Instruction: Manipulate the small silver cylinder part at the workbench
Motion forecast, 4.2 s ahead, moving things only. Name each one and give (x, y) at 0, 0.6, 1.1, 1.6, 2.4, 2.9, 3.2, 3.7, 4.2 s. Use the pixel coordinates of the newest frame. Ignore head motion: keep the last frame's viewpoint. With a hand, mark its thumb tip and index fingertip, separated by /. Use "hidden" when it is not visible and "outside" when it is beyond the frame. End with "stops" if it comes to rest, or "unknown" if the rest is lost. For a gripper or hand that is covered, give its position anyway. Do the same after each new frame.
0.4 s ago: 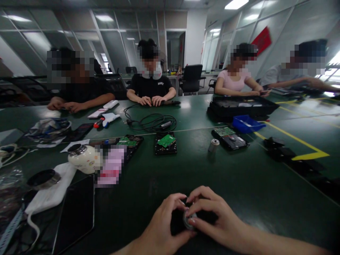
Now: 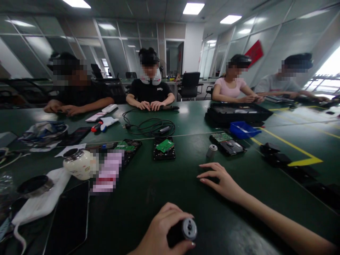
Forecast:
small silver cylindrical motor: (188, 229) (186, 219) stops
left hand: (193, 249)/(195, 219) (188, 232)/(191, 209) (188, 233)/(191, 215) (188, 231)/(191, 214) (189, 232)/(191, 212) (189, 233)/(191, 214) (189, 232)/(190, 216) (189, 232)/(190, 216) (190, 234)/(191, 209)
right hand: (202, 179)/(198, 176) (198, 191)/(197, 187) (187, 221)/(188, 216) (193, 209)/(193, 206) (195, 201)/(196, 201) (190, 216)/(193, 223) (188, 219)/(193, 228) (190, 217)/(191, 223) (203, 179)/(205, 180)

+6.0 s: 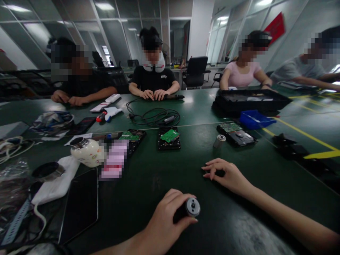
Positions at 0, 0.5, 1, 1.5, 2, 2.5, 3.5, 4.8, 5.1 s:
left hand: (196, 221)/(197, 199) (195, 221)/(196, 201) (194, 221)/(196, 205) (193, 218)/(195, 207) (195, 219)/(197, 206) (196, 222)/(197, 200) (195, 219)/(196, 205) (195, 221)/(198, 199) (195, 223)/(198, 200)
right hand: (207, 175)/(213, 178) (200, 202)/(214, 215) (197, 210)/(209, 227) (196, 213)/(196, 218) (197, 212)/(198, 221) (209, 169)/(213, 170) (194, 215)/(210, 231) (204, 175)/(201, 174) (207, 172)/(204, 167)

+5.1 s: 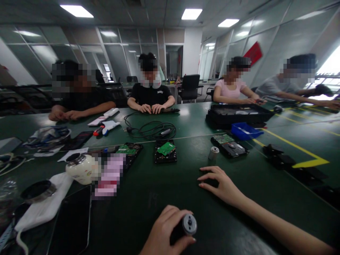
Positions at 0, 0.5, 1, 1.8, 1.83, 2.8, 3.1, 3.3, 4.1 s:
left hand: (193, 242)/(194, 216) (193, 241)/(194, 216) (192, 238)/(193, 225) (194, 242)/(194, 219) (193, 242)/(194, 218) (193, 241)/(195, 217) (192, 240)/(194, 222) (193, 240)/(194, 222) (193, 242)/(194, 216)
right hand: (202, 185)/(200, 180) (199, 197)/(202, 201) (191, 226)/(197, 241) (195, 216)/(200, 228) (196, 212)/(202, 222) (198, 200)/(201, 200) (191, 225)/(194, 230) (190, 229)/(195, 224) (205, 181)/(207, 183)

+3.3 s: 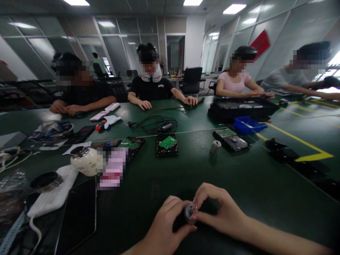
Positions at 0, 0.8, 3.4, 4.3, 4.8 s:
right hand: (192, 217)/(196, 213) (206, 173)/(208, 175) (199, 220)/(213, 234) (210, 177)/(221, 185) (212, 173)/(221, 179)

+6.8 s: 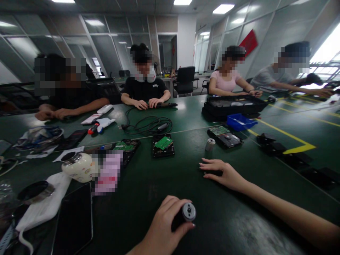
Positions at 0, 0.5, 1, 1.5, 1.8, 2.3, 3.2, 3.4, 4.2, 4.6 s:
right hand: (206, 177)/(199, 167) (194, 207)/(194, 210) (189, 214)/(190, 214) (190, 212)/(185, 209) (203, 176)/(200, 174) (202, 179)/(199, 179) (191, 222)/(195, 209) (191, 213)/(186, 210) (204, 173)/(201, 168) (200, 187)/(197, 186)

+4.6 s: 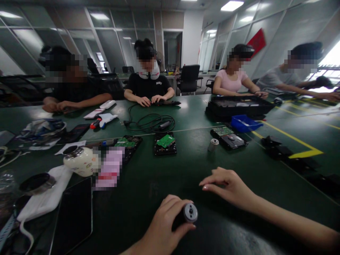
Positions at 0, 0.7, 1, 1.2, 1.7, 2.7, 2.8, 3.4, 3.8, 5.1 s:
small silver cylindrical motor: (190, 213) (190, 213) (191, 214) (191, 212) (191, 213) (190, 214) (191, 214) (193, 215) (192, 215) (190, 201)
left hand: (193, 226)/(195, 205) (191, 231)/(188, 196) (189, 221)/(193, 210) (189, 217)/(191, 204) (186, 204)/(189, 202) (171, 182)/(172, 181) (183, 197)/(185, 196) (194, 217)/(198, 214) (189, 217)/(201, 207) (164, 179)/(162, 172)
right hand: (202, 188)/(200, 186) (207, 197)/(210, 217) (202, 193)/(213, 208) (202, 192)/(212, 206) (193, 231)/(183, 207) (192, 232)/(182, 209) (192, 231)/(182, 210) (191, 230)/(184, 215) (191, 228)/(183, 211) (188, 215)/(181, 195)

